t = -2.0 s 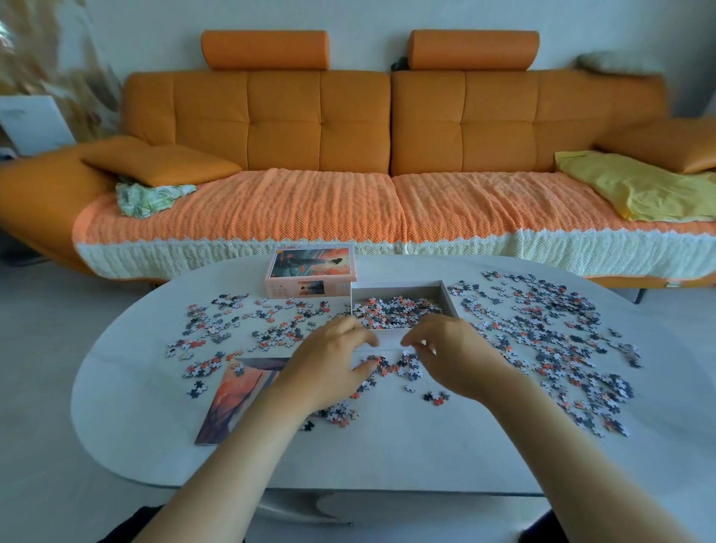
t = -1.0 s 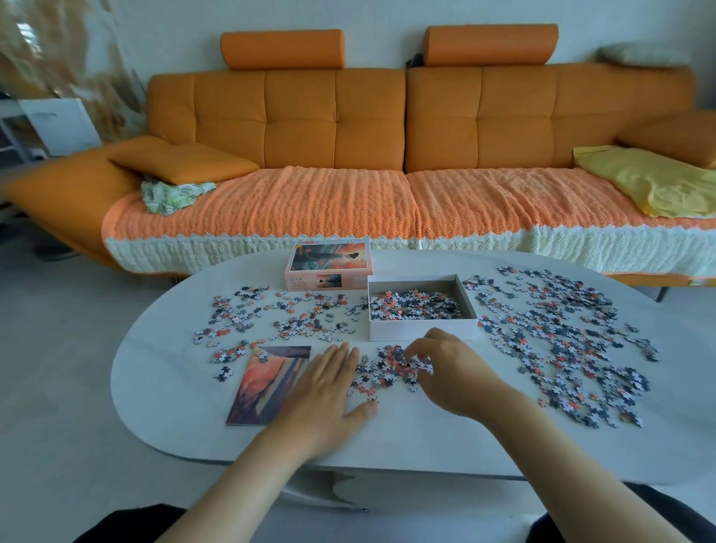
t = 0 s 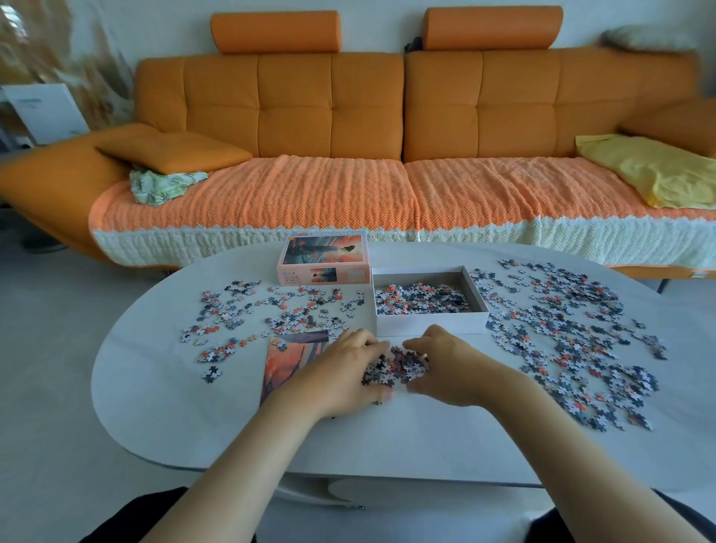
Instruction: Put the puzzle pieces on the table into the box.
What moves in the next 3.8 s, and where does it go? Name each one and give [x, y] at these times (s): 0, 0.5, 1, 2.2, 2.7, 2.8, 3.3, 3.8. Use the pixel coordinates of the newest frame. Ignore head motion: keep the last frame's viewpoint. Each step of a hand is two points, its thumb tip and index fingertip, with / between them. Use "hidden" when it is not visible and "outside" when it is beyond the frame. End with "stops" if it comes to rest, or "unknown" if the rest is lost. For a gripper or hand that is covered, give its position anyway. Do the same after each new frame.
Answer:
small bunch of puzzle pieces: [396, 366] [392, 359] [412, 301] [367, 380] [376, 375] [379, 373] [384, 365] [389, 358]
left hand: [396, 387]/[392, 335] [388, 368]/[390, 353] [404, 306]/[406, 302] [356, 370]/[358, 348] [357, 376]/[363, 347] [364, 371]/[369, 345] [384, 380]/[383, 352] [386, 362]/[389, 348]
right hand: [404, 383]/[401, 349] [408, 361]/[405, 361] [423, 295]/[418, 294] [389, 351]/[362, 344] [407, 374]/[394, 347] [407, 367]/[390, 351] [382, 385]/[384, 362] [402, 359]/[393, 354]

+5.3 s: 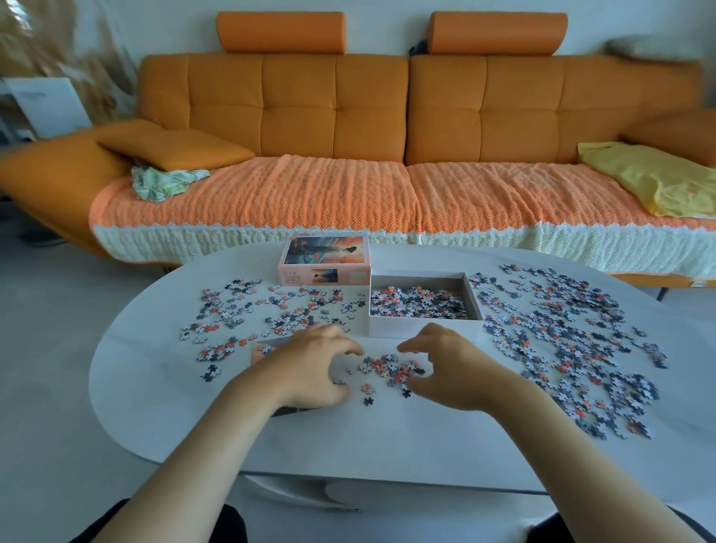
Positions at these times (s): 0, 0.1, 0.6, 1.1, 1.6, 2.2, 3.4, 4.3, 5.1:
small bunch of puzzle pieces: [388, 372] [388, 372] [368, 373] [386, 372] [381, 368] [390, 348] [391, 370] stops
left hand: [356, 384]/[368, 347] [343, 382]/[353, 355] [360, 366]/[363, 342] [386, 382]/[392, 350] [377, 375]/[384, 357] [387, 356]/[387, 341] [390, 383]/[387, 347] [393, 384]/[391, 361] [388, 384]/[394, 371]
right hand: [406, 376]/[395, 346] [406, 388]/[394, 353] [391, 369]/[365, 352] [395, 383]/[382, 352] [381, 377]/[377, 362] [397, 352]/[392, 346] [412, 358]/[398, 348] [395, 385]/[390, 369] [395, 387]/[391, 373]

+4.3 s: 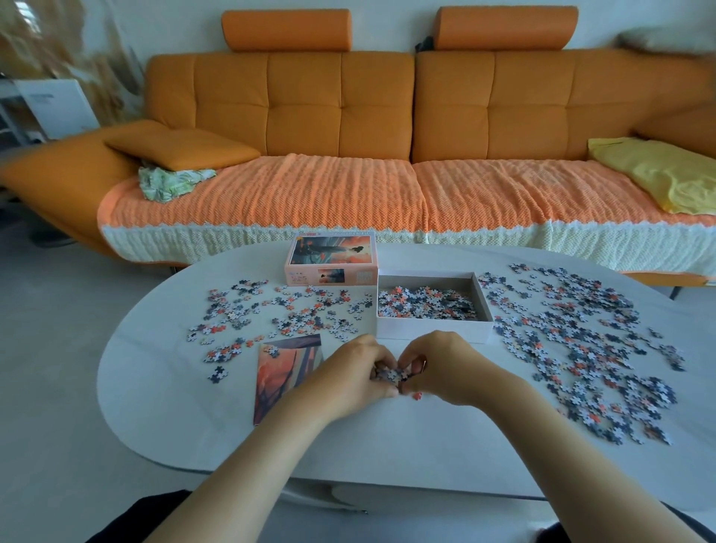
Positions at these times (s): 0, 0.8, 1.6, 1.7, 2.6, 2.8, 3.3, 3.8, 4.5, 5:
small bunch of puzzle pieces: [392, 374] [396, 376] [416, 305] [421, 303] hidden hidden hidden hidden hidden hidden
left hand: [401, 387]/[400, 363] [396, 387]/[403, 374] [406, 317]/[408, 310] [406, 307]/[410, 299] [390, 359]/[392, 359] [387, 363]/[386, 358] [396, 372]/[401, 366] [384, 363]/[384, 366] [406, 298]/[402, 307] [398, 370]/[400, 361]
right hand: [403, 389]/[398, 372] [404, 390]/[399, 376] [436, 311]/[425, 307] [441, 298]/[428, 291] [415, 367]/[408, 357] [412, 370]/[414, 369] [429, 306]/[422, 304] [403, 372]/[399, 377] [430, 304]/[422, 302] [417, 366]/[415, 366]

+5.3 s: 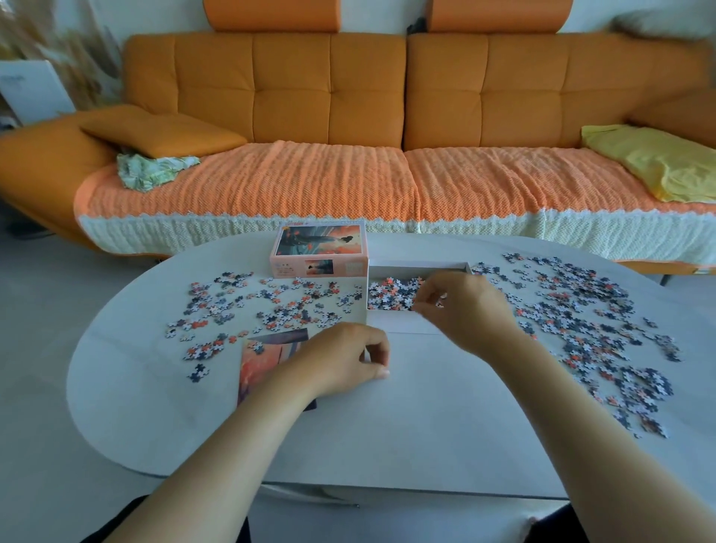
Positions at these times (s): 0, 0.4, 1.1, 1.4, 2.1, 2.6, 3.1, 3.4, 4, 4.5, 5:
large bunch of puzzle pieces: [591, 365] [591, 365] [591, 365] [591, 365] [581, 371] [597, 385] [539, 377] [525, 390] [525, 390] [534, 384] [504, 383]
left hand: [390, 371]/[386, 367] [390, 286]/[392, 285] [408, 315]/[403, 299] [407, 317]/[409, 290] [562, 355]/[544, 306] [609, 427]/[568, 334] [558, 398]/[544, 345] [510, 355]/[512, 326] [466, 318]/[470, 287] [538, 374]/[519, 318] [537, 419]/[507, 328]
right hand: [417, 303]/[420, 302] [413, 315]/[399, 303] [414, 313]/[411, 297] [427, 319]/[413, 296] [564, 347]/[552, 316] [616, 351]/[592, 330] [547, 364]/[533, 343] [533, 336]/[518, 312] [501, 327]/[478, 323] [533, 354]/[511, 334] [514, 362]/[507, 331]

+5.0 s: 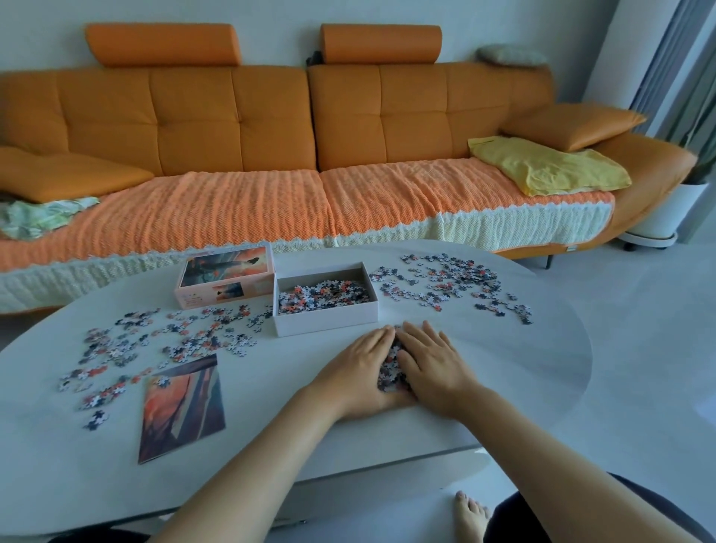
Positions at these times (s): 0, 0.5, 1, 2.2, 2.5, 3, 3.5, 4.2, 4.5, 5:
large bunch of puzzle pieces: [393, 367] [340, 372] [339, 374] [334, 374] [326, 363] [333, 379] [333, 379] [333, 379] [313, 373] [317, 376]
left hand: [418, 391]/[393, 320] [364, 397]/[347, 326] [306, 325]/[305, 294] [318, 359]/[325, 343] [309, 332]/[316, 321] [304, 290]/[311, 277] [299, 317]/[310, 300] [304, 376]/[301, 337] [301, 385]/[302, 348] [292, 364]/[295, 364]
right hand: [400, 347]/[396, 323] [346, 353]/[342, 341] [355, 303]/[337, 297] [334, 364]/[326, 351] [326, 336]/[319, 332] [324, 294]/[317, 291] [339, 304]/[320, 300] [325, 358]/[312, 343] [315, 385]/[308, 352] [321, 366]/[310, 363]

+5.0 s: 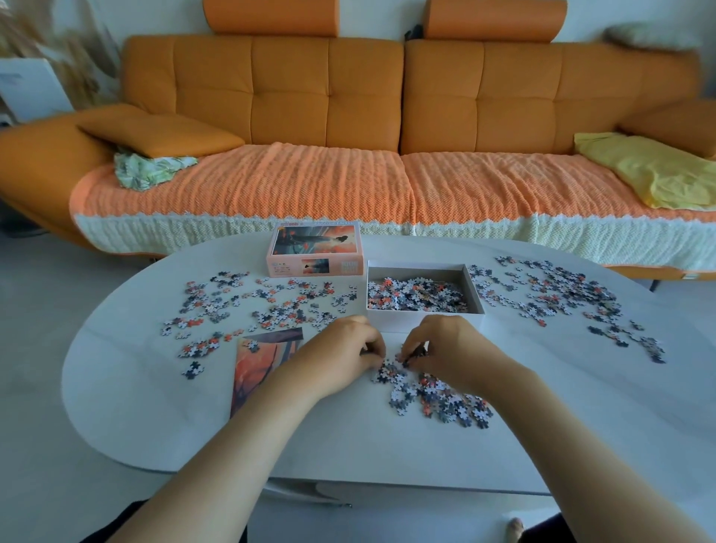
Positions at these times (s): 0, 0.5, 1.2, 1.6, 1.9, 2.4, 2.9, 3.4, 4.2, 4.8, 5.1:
large bunch of puzzle pieces: [403, 373] [435, 388] [435, 388] [435, 388] [441, 387] [430, 369] [422, 368] [420, 357] [416, 292] stops
left hand: [381, 355]/[383, 356] [402, 281]/[406, 276] [395, 310]/[407, 295] [423, 369]/[424, 331] [434, 390]/[430, 341] [433, 388]/[432, 338] [419, 378]/[415, 336] [414, 368]/[417, 345] [408, 289]/[412, 272] [387, 306]/[398, 299] [390, 337]/[398, 327]
right hand: [411, 363]/[400, 358] [431, 286]/[426, 277] [442, 302]/[421, 299] [462, 347]/[431, 344] [467, 351]/[439, 340] [437, 380]/[433, 340] [447, 384]/[440, 352] [426, 368]/[421, 340] [432, 288]/[424, 280] [425, 309]/[413, 304] [409, 346]/[394, 340]

